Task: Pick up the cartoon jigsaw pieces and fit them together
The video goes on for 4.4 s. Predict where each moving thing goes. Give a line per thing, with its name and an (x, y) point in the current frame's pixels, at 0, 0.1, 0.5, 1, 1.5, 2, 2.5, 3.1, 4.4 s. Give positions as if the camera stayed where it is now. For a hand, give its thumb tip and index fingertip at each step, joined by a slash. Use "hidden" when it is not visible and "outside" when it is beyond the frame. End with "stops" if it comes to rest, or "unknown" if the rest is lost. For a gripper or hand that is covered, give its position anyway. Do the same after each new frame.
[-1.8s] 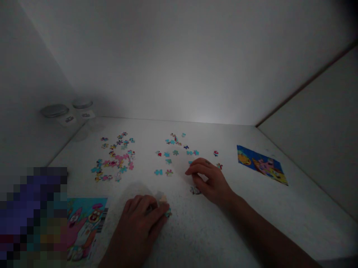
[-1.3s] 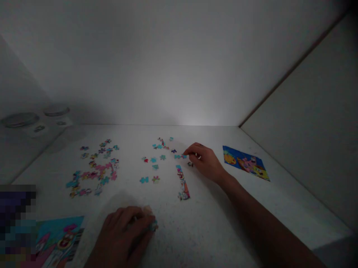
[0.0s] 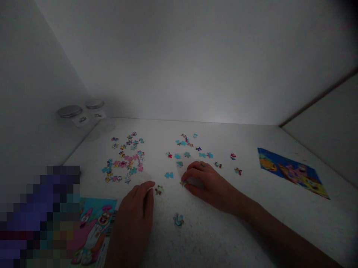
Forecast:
teal patterned jigsaw piece: (178, 220) (178, 220) (178, 220) (178, 220) (178, 220) (181, 216) (179, 210) (169, 212) (161, 204)
green and black jigsaw piece: (159, 190) (159, 190) (160, 193) (163, 195) (163, 196) (170, 207) (171, 205) (169, 201) (169, 201)
left hand: (151, 190)/(156, 185) (156, 194)/(158, 187) (157, 198)/(158, 183) (158, 200)/(163, 191) (159, 203)/(162, 191) (163, 212)/(169, 203) (164, 210)/(169, 199) (162, 217)/(167, 216) (157, 206)/(161, 200)
right hand: (188, 187)/(183, 184) (187, 188)/(183, 185) (186, 177)/(178, 175) (184, 187)/(181, 186) (187, 216)/(183, 205) (187, 223)/(183, 216) (184, 215)/(180, 210) (175, 215)/(171, 206) (186, 196)/(180, 192)

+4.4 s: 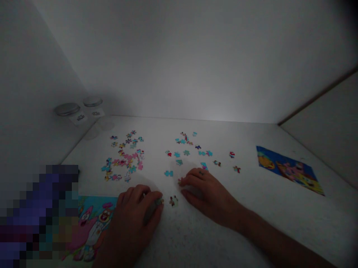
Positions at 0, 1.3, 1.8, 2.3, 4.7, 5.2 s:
pink and green jigsaw piece: (180, 181) (183, 199) stops
light blue jigsaw piece: (209, 153) (209, 153) (209, 153) (209, 153) (209, 157) (201, 163)
left hand: (157, 204)/(160, 198) (165, 212)/(171, 197) (166, 217)/(175, 201) (163, 220)/(175, 206) unknown
right hand: (185, 194)/(179, 190) (189, 202)/(185, 199) (216, 155)/(211, 155) (218, 154)/(211, 151) (213, 161)/(207, 157) (206, 163)/(199, 160)

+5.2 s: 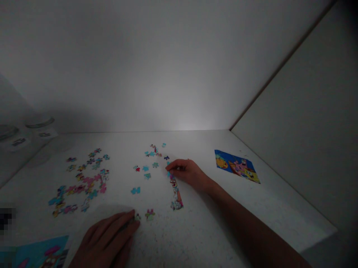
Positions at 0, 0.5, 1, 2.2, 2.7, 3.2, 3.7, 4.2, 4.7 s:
dark multicoloured jigsaw piece: hidden hidden hidden (189, 164) (183, 170) (167, 203) (164, 209) (162, 212) (157, 214)
left hand: (126, 248)/(139, 225) (149, 203)/(154, 191) (167, 181)/(168, 178) (168, 181)/(169, 178) (165, 181)/(169, 179) (155, 173)/(163, 172) (160, 221)/(163, 208) (133, 230)/(138, 210) (118, 233)/(124, 219)
right hand: (172, 173)/(166, 171) (173, 178)/(170, 173) (172, 182)/(168, 176) (188, 168)/(184, 164) (184, 175)/(181, 173) (167, 211)/(164, 204) (168, 212)/(163, 211) (167, 213)/(161, 213) (159, 214)/(154, 216)

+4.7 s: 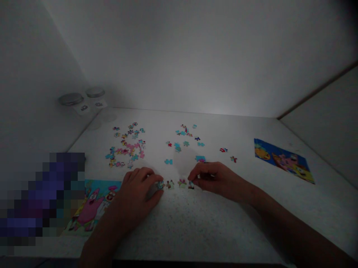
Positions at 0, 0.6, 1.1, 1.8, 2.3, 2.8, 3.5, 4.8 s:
teal patterned jigsaw piece: (159, 185) (150, 180) hidden hidden hidden hidden (153, 178) hidden
dark multicoloured jigsaw piece: (191, 183) (172, 183) (171, 185) (171, 186) (172, 185) (173, 185) hidden (169, 184)
left hand: (157, 189)/(161, 181) (161, 193)/(168, 183) (161, 190)/(167, 182) (163, 192)/(167, 182) (162, 189)/(166, 181) (163, 190)/(170, 182) (162, 188)/(169, 183) (155, 185)/(163, 177)
right hand: (194, 183)/(188, 184) (178, 187)/(172, 183) (175, 188)/(174, 187) (176, 189)/(173, 188) (176, 190)/(174, 186) (176, 189)/(174, 186) (191, 168)/(184, 168) (201, 153)/(200, 155)

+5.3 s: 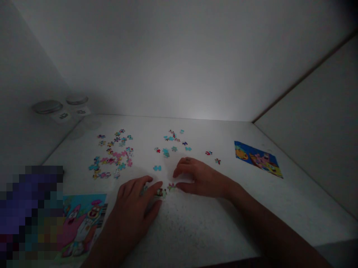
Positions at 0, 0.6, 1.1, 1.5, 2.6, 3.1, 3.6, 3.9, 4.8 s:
pink and yellow jigsaw piece: (178, 140) (178, 140) (178, 140) (178, 140) (178, 140) (178, 140) (179, 141) (178, 146) (172, 186)
left hand: (152, 198)/(159, 185) (157, 198)/(159, 190) (153, 199)/(154, 188) (151, 200)/(153, 185) (151, 197)/(158, 187) (151, 198)/(159, 189) (151, 198)/(159, 188) (151, 198)/(158, 186) (162, 204)/(171, 194)
right hand: (180, 185)/(176, 180) (179, 176)/(181, 171) (222, 162)/(218, 156) (215, 155)/(213, 150) (187, 148)/(186, 146) (183, 142)/(181, 139) (185, 142)/(177, 140) (179, 147)/(178, 144) (179, 187)/(175, 188)

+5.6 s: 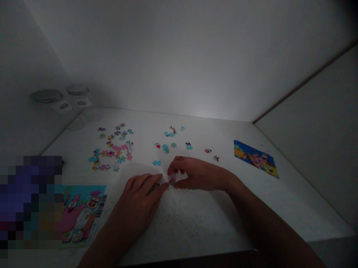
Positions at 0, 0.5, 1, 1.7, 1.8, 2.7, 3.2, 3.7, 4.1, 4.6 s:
pink and green jigsaw piece: (172, 182) (165, 186) (171, 185) (171, 185) (171, 185) (171, 185) (173, 185) (171, 185) (172, 184) (161, 186)
red and white jigsaw piece: (172, 129) (172, 129) (172, 129) (172, 127) (173, 129) (185, 176) (180, 183) (177, 184) (178, 184) (167, 188)
left hand: (157, 193)/(167, 186) (153, 192)/(159, 184) (150, 191)/(158, 184) (149, 189)/(156, 183) (148, 189)/(156, 183) (161, 199)/(173, 188) (164, 202)/(176, 190) (166, 203)/(176, 191) (167, 202)/(177, 191) (151, 193)/(157, 184)
right hand: (176, 185)/(171, 178) (173, 191)/(170, 185) (180, 154)/(180, 155) (172, 129)/(173, 128) (172, 131)/(173, 131) (186, 177)/(184, 175) (185, 182)/(183, 182) (183, 183)/(181, 185) (184, 182)/(181, 184) (173, 187)/(167, 189)

